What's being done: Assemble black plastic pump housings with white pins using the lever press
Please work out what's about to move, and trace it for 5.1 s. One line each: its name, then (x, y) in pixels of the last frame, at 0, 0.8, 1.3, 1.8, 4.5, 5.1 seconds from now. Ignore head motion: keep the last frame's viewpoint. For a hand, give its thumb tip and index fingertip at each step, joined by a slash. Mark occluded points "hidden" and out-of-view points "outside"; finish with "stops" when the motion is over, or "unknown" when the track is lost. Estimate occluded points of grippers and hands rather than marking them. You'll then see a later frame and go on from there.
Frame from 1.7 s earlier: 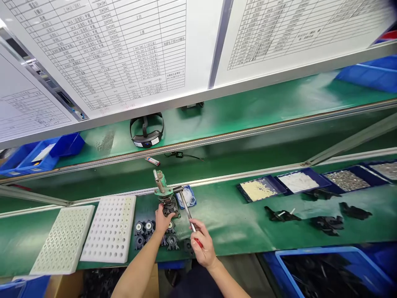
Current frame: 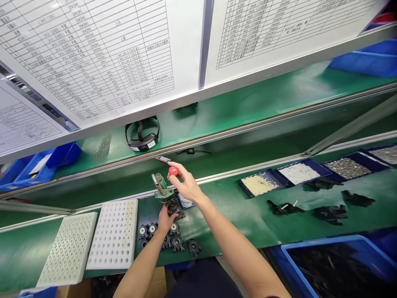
press lever with red knob: (176, 177) (195, 217) (177, 175) stops
black pump housing with cover: (174, 209) (174, 207) (174, 208) (183, 235) (319, 215) (319, 215)
round black housing with white rotor: (153, 229) (153, 229) (153, 229) (153, 229) (178, 230) (209, 219)
black pump cover with white pin: (277, 209) (277, 209) (277, 209) (277, 209) hidden (250, 216)
left hand: (176, 214)/(171, 206) (175, 212)/(169, 204) (179, 217)/(172, 204) (177, 242)/(177, 234) (183, 234)/(172, 227) (213, 235)/(200, 214)
right hand: (172, 177)/(170, 167) (200, 237)/(196, 236) (196, 207)/(193, 198) (181, 254)/(183, 220) unknown

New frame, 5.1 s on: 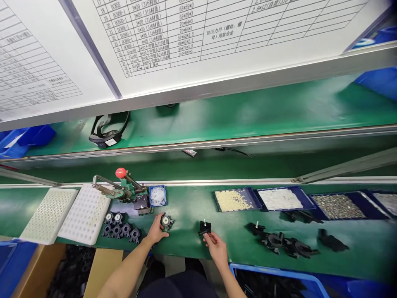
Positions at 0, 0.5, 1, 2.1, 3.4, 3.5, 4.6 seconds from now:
press lever with red knob: (128, 178) (128, 178) (128, 178) (128, 178) (128, 178) (128, 178) (132, 217)
round black housing with white rotor: (166, 222) (169, 220) (164, 222) (157, 224) (138, 212) (137, 211) (137, 207)
black pump cover with white pin: (205, 228) (196, 232) (181, 233) (172, 233) (136, 211) (135, 210) (135, 205)
left hand: (168, 235)/(164, 214) (175, 225)/(168, 215) (168, 231)/(164, 216) (151, 227)/(158, 215) (140, 217)/(138, 206) (140, 215)/(138, 205) (143, 210)/(138, 203)
right hand: (205, 234)/(206, 232) (198, 237)/(196, 234) (185, 236)/(181, 232) (174, 234)/(171, 237) (139, 215)/(139, 209) (139, 213)/(139, 207) (144, 236)/(140, 223)

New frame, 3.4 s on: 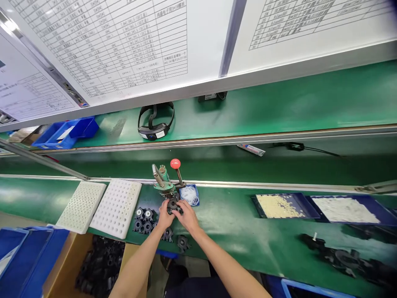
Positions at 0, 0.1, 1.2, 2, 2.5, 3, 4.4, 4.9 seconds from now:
press lever with red knob: (178, 171) (178, 171) (185, 208) (188, 216) (178, 166) stops
round black housing with white rotor: (172, 208) (172, 207) (171, 203) (170, 202) (178, 212) (269, 239) (328, 268) (328, 268)
black pump cover with white pin: (174, 205) (174, 204) (172, 200) (171, 199) (180, 210) (270, 236) (329, 265) (329, 265)
round black housing with white rotor: (148, 214) (148, 214) (148, 214) (148, 214) (148, 214) (148, 214) (148, 214) (164, 210)
black pump cover with white pin: (313, 243) (313, 243) (313, 243) (313, 243) (313, 243) (313, 243) (296, 236) (243, 226)
left hand: (174, 213)/(171, 202) (173, 211)/(170, 201) (176, 206)/(170, 199) (175, 206)/(168, 199) (184, 218)/(179, 207) (199, 232)/(193, 216) (155, 214)/(149, 210) (168, 213)/(166, 206)
right hand: (175, 211)/(175, 205) (174, 209)/(174, 203) (194, 231)/(188, 217) (191, 235)/(189, 230) (181, 208)/(182, 205) (270, 235)/(274, 233) (289, 221)/(286, 223) (246, 228)/(244, 230)

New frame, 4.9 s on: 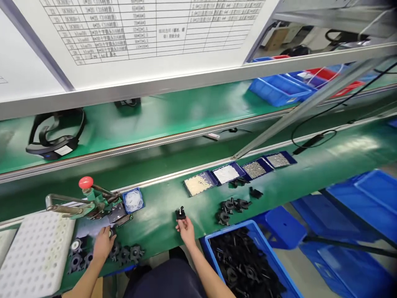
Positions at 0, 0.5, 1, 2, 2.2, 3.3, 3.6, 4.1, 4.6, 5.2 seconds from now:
round black housing with white rotor: (110, 233) (120, 234) (141, 227) (143, 227) (151, 238) (162, 234) (163, 234) (167, 234) (157, 237) (151, 232)
black pump cover with white pin: (181, 214) (164, 228) (163, 227) (171, 220) (174, 211) (176, 209) (177, 208) (180, 205) (180, 216) (168, 232)
left hand: (113, 234)/(112, 227) (124, 234)/(125, 227) (146, 233)/(141, 218) (152, 235)/(143, 216) (163, 247)/(151, 225) (163, 237)/(165, 227) (162, 236)/(165, 227) (180, 257)/(164, 216) (167, 247)/(154, 223) (156, 239)/(151, 219)
right hand: (179, 217)/(179, 219) (163, 236)/(164, 234) (162, 234)/(163, 232) (173, 230)/(172, 227) (173, 222)/(171, 220) (176, 217)/(176, 215) (178, 215)/(178, 214) (180, 212)/(179, 212) (182, 224)/(181, 220) (179, 238)/(174, 232)

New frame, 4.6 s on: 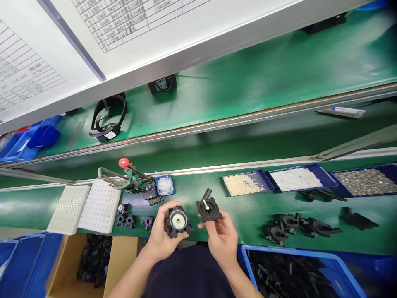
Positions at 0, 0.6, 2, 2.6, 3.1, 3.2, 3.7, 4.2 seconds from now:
round black housing with white rotor: (178, 220) (173, 215) (170, 220) (158, 234) (154, 229) (153, 223) (145, 202) (149, 196)
black pump cover with white pin: (208, 209) (191, 220) (178, 225) (163, 232) (159, 225) (156, 220) (147, 199) (149, 193)
left hand: (187, 233)/(176, 207) (177, 222)/(174, 203) (170, 226)/(172, 209) (158, 234)/(160, 221) (164, 232)/(158, 216) (162, 227)/(155, 212) (150, 204)/(144, 195) (153, 200)/(146, 192)
right hand: (206, 217)/(206, 213) (201, 229)/(196, 222) (186, 233)/(178, 226) (173, 243)/(164, 239) (162, 231)/(157, 226) (157, 224)/(155, 219) (146, 203)/(145, 198) (132, 176)/(137, 161)

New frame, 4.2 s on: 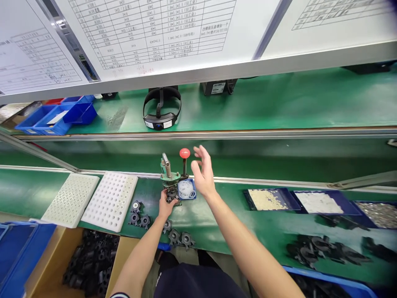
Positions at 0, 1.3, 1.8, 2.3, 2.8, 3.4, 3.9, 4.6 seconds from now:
press lever with red knob: (185, 161) (196, 200) (184, 149) stops
round black housing with white rotor: (172, 195) (171, 193) (172, 195) (176, 199) (237, 224) (284, 223) (289, 222) (292, 223)
black pump cover with white pin: (172, 191) (172, 190) (173, 193) (178, 196) (238, 223) (284, 220) (290, 219) (292, 221)
left hand: (176, 199)/(168, 190) (175, 198)/(167, 192) (175, 199)/(168, 192) (178, 203)/(172, 196) (231, 245)/(227, 222) (224, 229)/(215, 220) (228, 231)/(218, 223) (223, 230)/(212, 224)
right hand: (193, 163)/(197, 149) (201, 216)/(197, 203) (183, 191)/(182, 189) (175, 194)/(177, 193) (233, 225)/(236, 219) (277, 223)/(294, 221) (286, 221)/(292, 219) (289, 222)/(292, 220)

